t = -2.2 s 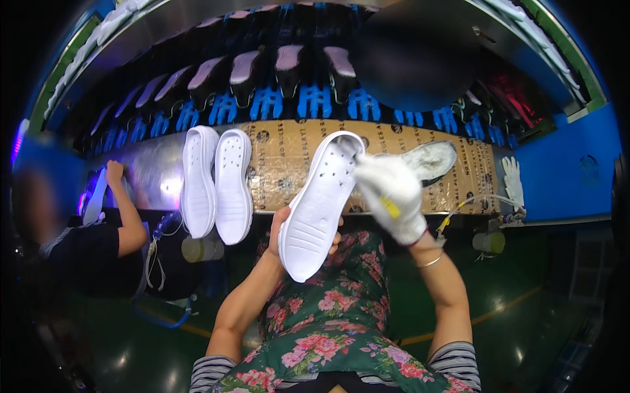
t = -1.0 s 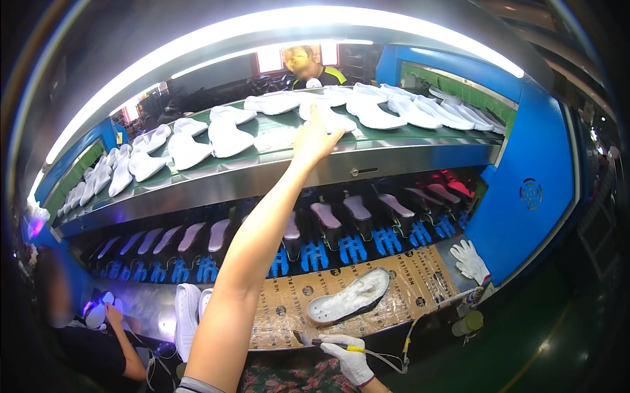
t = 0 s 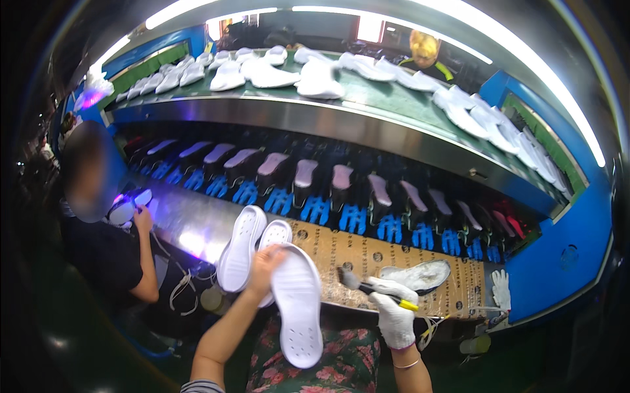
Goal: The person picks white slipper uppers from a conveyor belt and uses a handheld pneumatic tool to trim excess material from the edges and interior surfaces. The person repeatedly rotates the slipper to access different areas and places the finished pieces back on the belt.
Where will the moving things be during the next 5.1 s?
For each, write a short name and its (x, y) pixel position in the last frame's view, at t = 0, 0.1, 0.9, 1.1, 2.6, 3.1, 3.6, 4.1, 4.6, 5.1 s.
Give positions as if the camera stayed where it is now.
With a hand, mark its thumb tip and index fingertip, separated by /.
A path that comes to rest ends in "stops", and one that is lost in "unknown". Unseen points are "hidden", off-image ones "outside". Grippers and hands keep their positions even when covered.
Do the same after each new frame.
white slipper sole: (297, 305) (310, 330) (314, 316) (305, 319) (273, 267) (293, 258) (326, 274) (298, 282) (317, 298) (309, 304)
yellow-handled brush tool with hose: (377, 291) (347, 301) (322, 306) (329, 304) (309, 336) (299, 340) (312, 325) (342, 292) (341, 289) (334, 294)
left hand: (285, 254)/(290, 248) (305, 283)/(313, 283) (282, 302)/(321, 297) (273, 303)/(313, 295) (234, 258)/(297, 260) (258, 239)/(319, 251) (316, 251)/(326, 264) (268, 271)/(295, 260) (280, 299)/(328, 294) (284, 310)/(311, 299)
right hand: (370, 297)/(373, 289) (339, 308)/(340, 299) (317, 311)/(310, 297) (323, 310)/(319, 297) (301, 340)/(296, 332) (297, 346)/(289, 338) (309, 332)/(303, 323) (341, 296)/(341, 287) (337, 298)/(336, 285) (327, 302)/(326, 288)

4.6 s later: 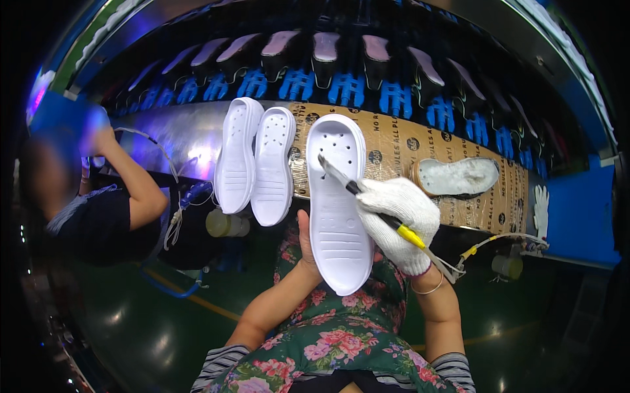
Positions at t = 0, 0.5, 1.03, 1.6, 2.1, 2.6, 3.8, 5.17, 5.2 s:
white slipper sole: (339, 204) (330, 209) (311, 167) (307, 158) (336, 153) (383, 164) (357, 181) outside outside
yellow-handled brush tool with hose: (369, 201) (359, 208) (332, 233) (333, 249) (351, 237) (342, 266) (406, 188) (438, 222) (437, 222)
left hand: (291, 212)/(353, 197) (300, 222)/(333, 199) (278, 197)/(333, 173) (269, 185)/(343, 164) (270, 162)/(356, 156) (292, 162)/(376, 166) (318, 173)/(368, 175) unknown
right hand: (363, 213)/(362, 196) (350, 218)/(347, 202) (328, 239)/(323, 226) (333, 255)/(322, 251) (346, 247)/(339, 240) (341, 279)/(331, 270) (395, 191)/(395, 182) (431, 219)/(432, 209) (432, 220)/(432, 210)

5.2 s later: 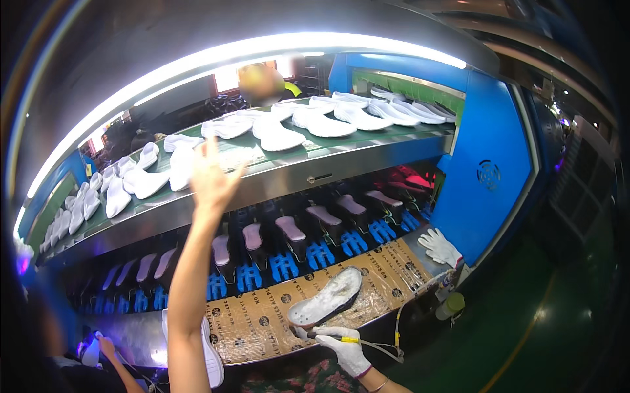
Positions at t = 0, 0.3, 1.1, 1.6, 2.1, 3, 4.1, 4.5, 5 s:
white slipper sole: (182, 167) (160, 192) (268, 391) (254, 370) (239, 365) (202, 342) (228, 326) (236, 368) (245, 364)
yellow-handled brush tool with hose: (326, 337) (301, 335) (256, 357) (242, 369) (243, 356) (250, 378) (275, 355) (271, 350) (242, 348)
left hand: (247, 160)/(212, 132) (144, 230)/(135, 213) (240, 381)/(285, 377) (225, 368)/(257, 348) (208, 363)/(240, 344) (174, 346)/(211, 324) (207, 315)/(236, 309) (210, 365)/(239, 353) (222, 376)/(254, 354)
right hand: (319, 338)/(316, 332) (296, 338)/(292, 332) (253, 364)/(249, 360) (246, 376)/(231, 369) (247, 365)/(236, 357) (252, 386)/(241, 381) (274, 362)/(270, 356) (272, 352)/(268, 345) (244, 356)/(232, 346)

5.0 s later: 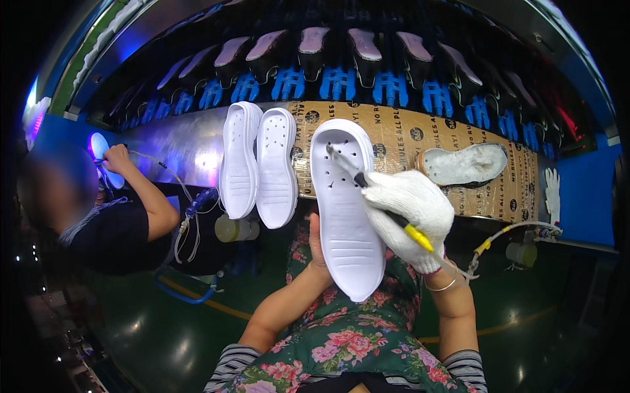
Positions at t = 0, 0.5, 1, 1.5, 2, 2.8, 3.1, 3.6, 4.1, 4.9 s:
white slipper sole: (346, 209) (339, 206) (314, 167) (313, 159) (346, 162) (393, 169) (371, 140) (356, 142) (369, 173) hidden
yellow-handled brush tool with hose: (378, 197) (362, 206) (343, 235) (345, 246) (364, 239) (355, 258) (354, 247) (363, 237) (414, 218) (452, 220)
left hand: (302, 214)/(360, 195) (302, 218)/(342, 196) (283, 195)/(337, 168) (271, 182)/(342, 158) (288, 170)/(365, 160) (320, 161)/(396, 167) (283, 144)/(376, 148) (300, 151)/(368, 138) (320, 168)/(377, 170) outside
right hand: (372, 208)/(366, 191) (355, 219)/(348, 202) (338, 241)/(333, 231) (343, 253)/(336, 248) (358, 252)/(351, 248) (355, 271)/(339, 262) (348, 256)/(340, 251) (352, 253)/(349, 247) (394, 219)/(394, 210) (445, 218)/(445, 208)

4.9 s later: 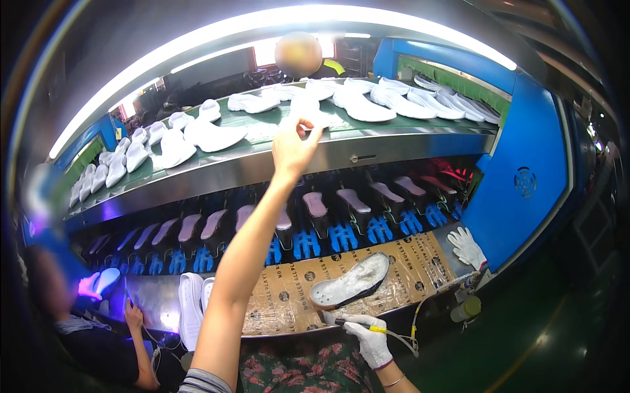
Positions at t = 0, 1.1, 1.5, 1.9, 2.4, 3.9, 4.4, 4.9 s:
white slipper sole: (214, 136) (177, 284) (274, 370) (260, 353) (259, 347) (219, 305) (256, 306) (224, 288)
yellow-handled brush tool with hose: (354, 324) (328, 303) (267, 339) (258, 332) (255, 331) (263, 358) (262, 364) (290, 319)
left hand: (319, 129)/(309, 129) (124, 288)/(125, 274) (250, 341)/(267, 339) (232, 351)/(271, 335) (232, 346)/(268, 331) (188, 304)/(234, 288) (224, 294)/(268, 299) (222, 283)/(240, 272)
right hand: (346, 325)/(345, 318) (324, 306)/(324, 297) (265, 347)/(261, 341) (260, 340)/(248, 330) (257, 340)/(246, 331) (260, 365)/(252, 359) (265, 370)/(251, 365) (293, 318)/(289, 309)

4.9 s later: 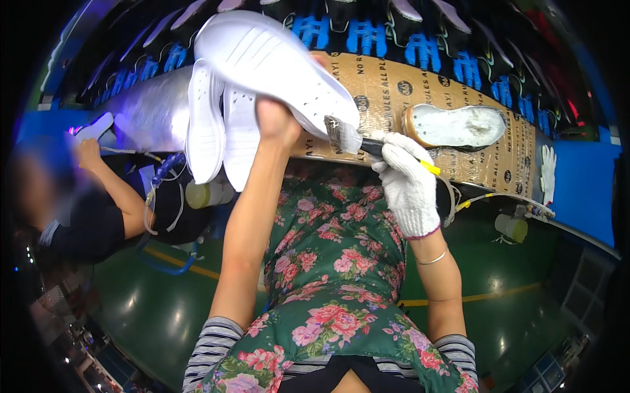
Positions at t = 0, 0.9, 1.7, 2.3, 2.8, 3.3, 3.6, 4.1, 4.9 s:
white slipper sole: (278, 75) (338, 165) (288, 117) (287, 96) (322, 105) (384, 104) (361, 86) (344, 125) (465, 25)
yellow-handled brush tool with hose: (382, 150) (350, 151) (319, 197) (328, 202) (351, 214) (333, 221) (338, 214) (380, 157) (444, 188)
left hand: (273, 66)/(307, 52) (302, 184)/(342, 159) (252, 148)/(319, 119) (240, 122)/(326, 99) (233, 114)/(351, 104) (250, 113)/(363, 113) (239, 101)/(361, 102) (290, 120)/(351, 117) (182, 45)/outside
right hand: (389, 150)/(384, 133) (344, 162)/(327, 131) (320, 197)/(314, 182) (323, 214)/(313, 210) (336, 225)/(329, 217) (331, 232)/(316, 228) (329, 229)/(322, 222) (374, 162)/(373, 153) (430, 185)/(434, 174)

